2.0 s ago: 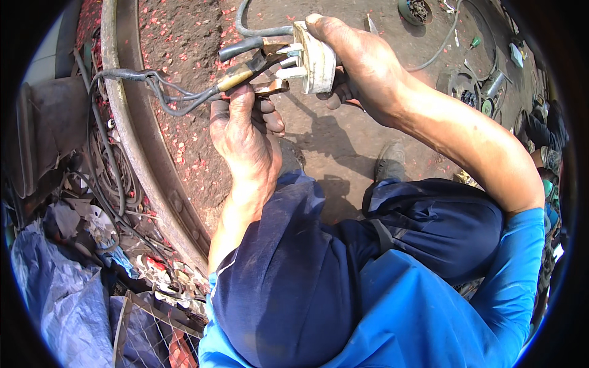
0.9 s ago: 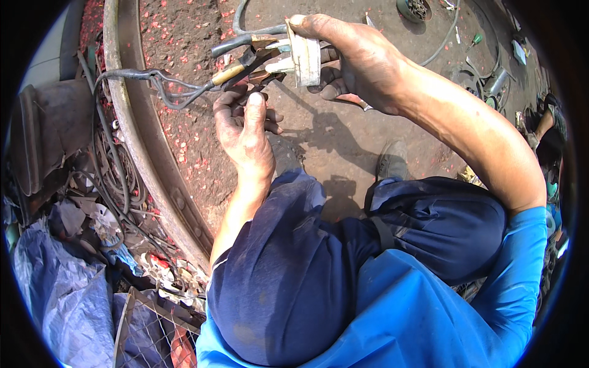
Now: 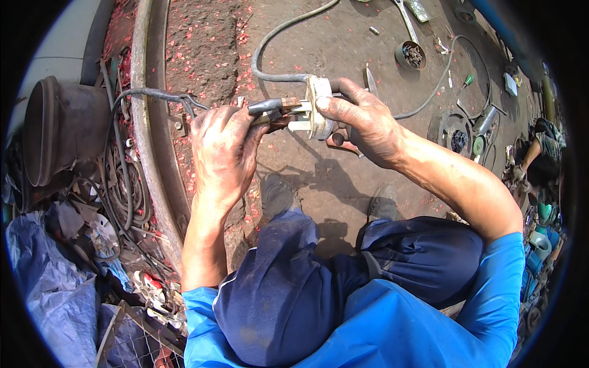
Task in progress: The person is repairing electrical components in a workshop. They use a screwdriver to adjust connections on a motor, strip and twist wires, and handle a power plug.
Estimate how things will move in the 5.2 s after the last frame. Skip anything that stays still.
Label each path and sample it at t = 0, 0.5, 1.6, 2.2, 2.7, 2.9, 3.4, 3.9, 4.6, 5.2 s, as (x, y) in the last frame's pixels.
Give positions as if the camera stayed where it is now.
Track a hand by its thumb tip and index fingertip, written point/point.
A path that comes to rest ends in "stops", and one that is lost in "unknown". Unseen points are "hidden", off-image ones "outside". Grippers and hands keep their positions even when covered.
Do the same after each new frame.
white power plug with grey cord: (318, 109) (314, 122) (289, 142) (290, 135) (283, 141) (276, 154) (272, 158) (276, 162) (279, 157) (274, 157)
black cable with alligator clips: (189, 104) (194, 120) (215, 125) (211, 119) (214, 121) (211, 126) (205, 131) (218, 135) (231, 126) (214, 138)
left hand: (261, 131)/(254, 114) (255, 143)/(249, 134) (248, 151)/(245, 140) (247, 142)/(250, 135) (251, 149)/(248, 135) (245, 160)/(246, 145) (245, 169)/(241, 160) (256, 162)/(253, 156) (265, 147)/(263, 146) (241, 183)/(240, 176)
right hand: (320, 102)/(316, 96) (315, 135)/(310, 100) (299, 165)/(299, 122) (291, 160)/(296, 119) (277, 154)/(285, 142) (284, 159)/(292, 147) (266, 140)/(258, 129) (262, 146)/(259, 136) (266, 146)/(253, 119) (270, 148)/(250, 129)

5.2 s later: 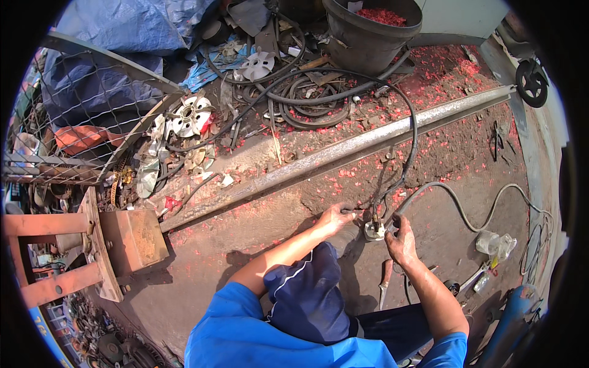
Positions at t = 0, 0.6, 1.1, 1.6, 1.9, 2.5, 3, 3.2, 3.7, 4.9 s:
left hand: (355, 215)/(353, 210) (364, 218)/(363, 211) (352, 220)/(354, 215) (392, 219)/(395, 214) (429, 226)/(427, 223) (439, 308)/(443, 310) (446, 298)/(452, 302) (432, 326)/(436, 328) outside outside
right hand: (389, 233)/(396, 215) (397, 236)/(401, 221) (403, 244)/(411, 230) (434, 269)/(447, 258) (433, 311)/(441, 306) (360, 348)/(362, 347) (373, 335)/(375, 335) (333, 358)/(330, 358) outside/(171, 362) (127, 365)/(131, 362)

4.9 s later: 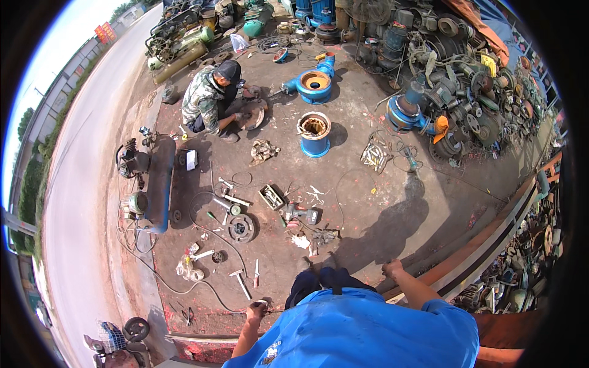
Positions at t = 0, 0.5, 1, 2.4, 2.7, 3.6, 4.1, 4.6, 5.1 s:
white cardboard box: (191, 160) (191, 160) (191, 160) (191, 160) (191, 160) (194, 157) (187, 199) (194, 267) (211, 311)
left hand: (265, 303)/(265, 304) (264, 292)/(265, 292) (259, 309)/(260, 310) (218, 268)/(221, 269) (209, 195)/(206, 203) (192, 157)/(196, 162) (184, 207)/(193, 201) (194, 272)/(202, 271) (228, 309)/(225, 317)
right hand: (383, 267)/(383, 265) (379, 268)/(379, 267) (372, 257)/(372, 257) (228, 155)/(231, 155) (203, 162)/(205, 162) (205, 163)/(204, 163) (202, 185)/(208, 184) (191, 264)/(192, 261) (209, 312)/(206, 306)

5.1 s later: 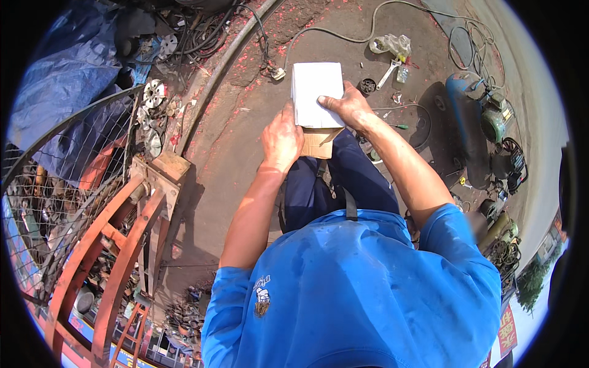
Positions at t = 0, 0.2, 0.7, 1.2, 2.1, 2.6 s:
white cardboard box: (318, 97) (280, 105) (246, 129) (245, 125) (323, 146) (321, 191)
left hand: (295, 127)/(289, 105) (266, 133)/(261, 121) (239, 143)/(239, 133) (219, 116)/(231, 109) (308, 154)/(302, 98) (305, 156)/(305, 133)
right hand: (319, 100)/(333, 87) (294, 119)/(306, 79) (258, 124)/(254, 111) (314, 126)/(308, 100) (356, 171)/(361, 149) (395, 160)/(398, 135)

